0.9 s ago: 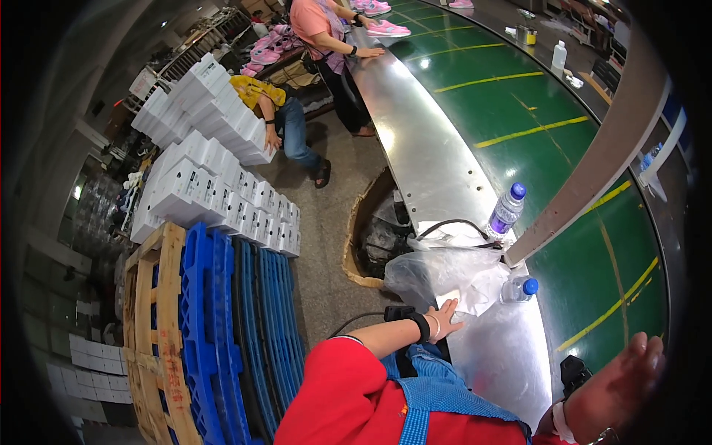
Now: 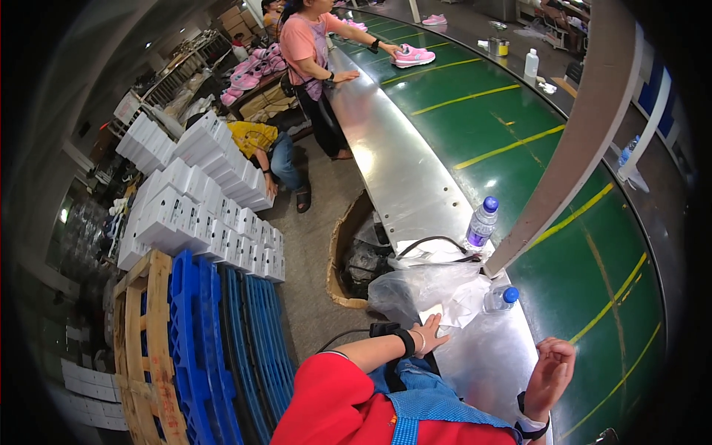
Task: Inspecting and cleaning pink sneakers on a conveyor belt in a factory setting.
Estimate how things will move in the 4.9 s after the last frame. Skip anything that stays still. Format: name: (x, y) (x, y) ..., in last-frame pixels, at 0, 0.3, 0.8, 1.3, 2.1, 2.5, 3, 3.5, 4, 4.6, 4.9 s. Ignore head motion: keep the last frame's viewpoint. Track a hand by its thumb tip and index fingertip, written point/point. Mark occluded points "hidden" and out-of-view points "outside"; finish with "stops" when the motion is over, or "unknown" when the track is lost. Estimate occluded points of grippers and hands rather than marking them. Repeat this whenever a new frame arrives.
left hand: (416, 355)/(449, 337) (415, 354)/(447, 335) (412, 354)/(446, 336) (414, 354)/(449, 335) (412, 351)/(447, 335) (415, 349)/(443, 334) (382, 350)/(390, 342) (318, 298)/(325, 289) (321, 320)/(326, 311) (336, 303)/(343, 295) (333, 305)/(339, 299)
right hand: (566, 366)/(554, 348) (544, 366)/(531, 353) (513, 366)/(513, 359) unknown

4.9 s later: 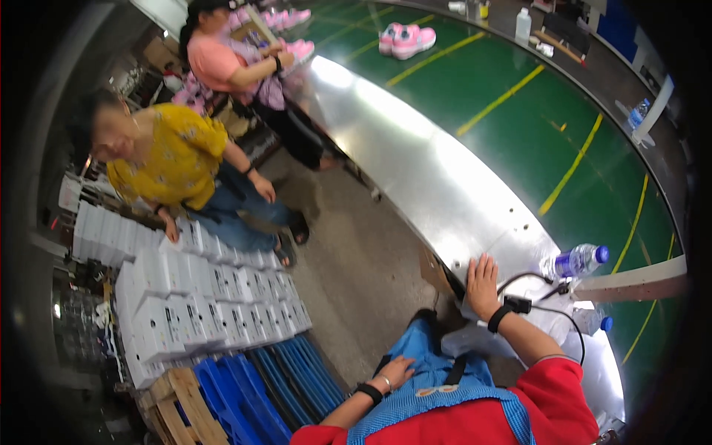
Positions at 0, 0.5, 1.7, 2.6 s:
pink sneaker: (414, 42) (414, 42) (419, 51) (492, 294)
left hand: (412, 371)/(412, 359) (379, 171)/(385, 152) (416, 68)/(423, 61) (431, 235)/(454, 212)
right hand: (472, 282)/(475, 260) (443, 256)/(457, 237) (430, 198)/(435, 198) (403, 312)/(407, 317)

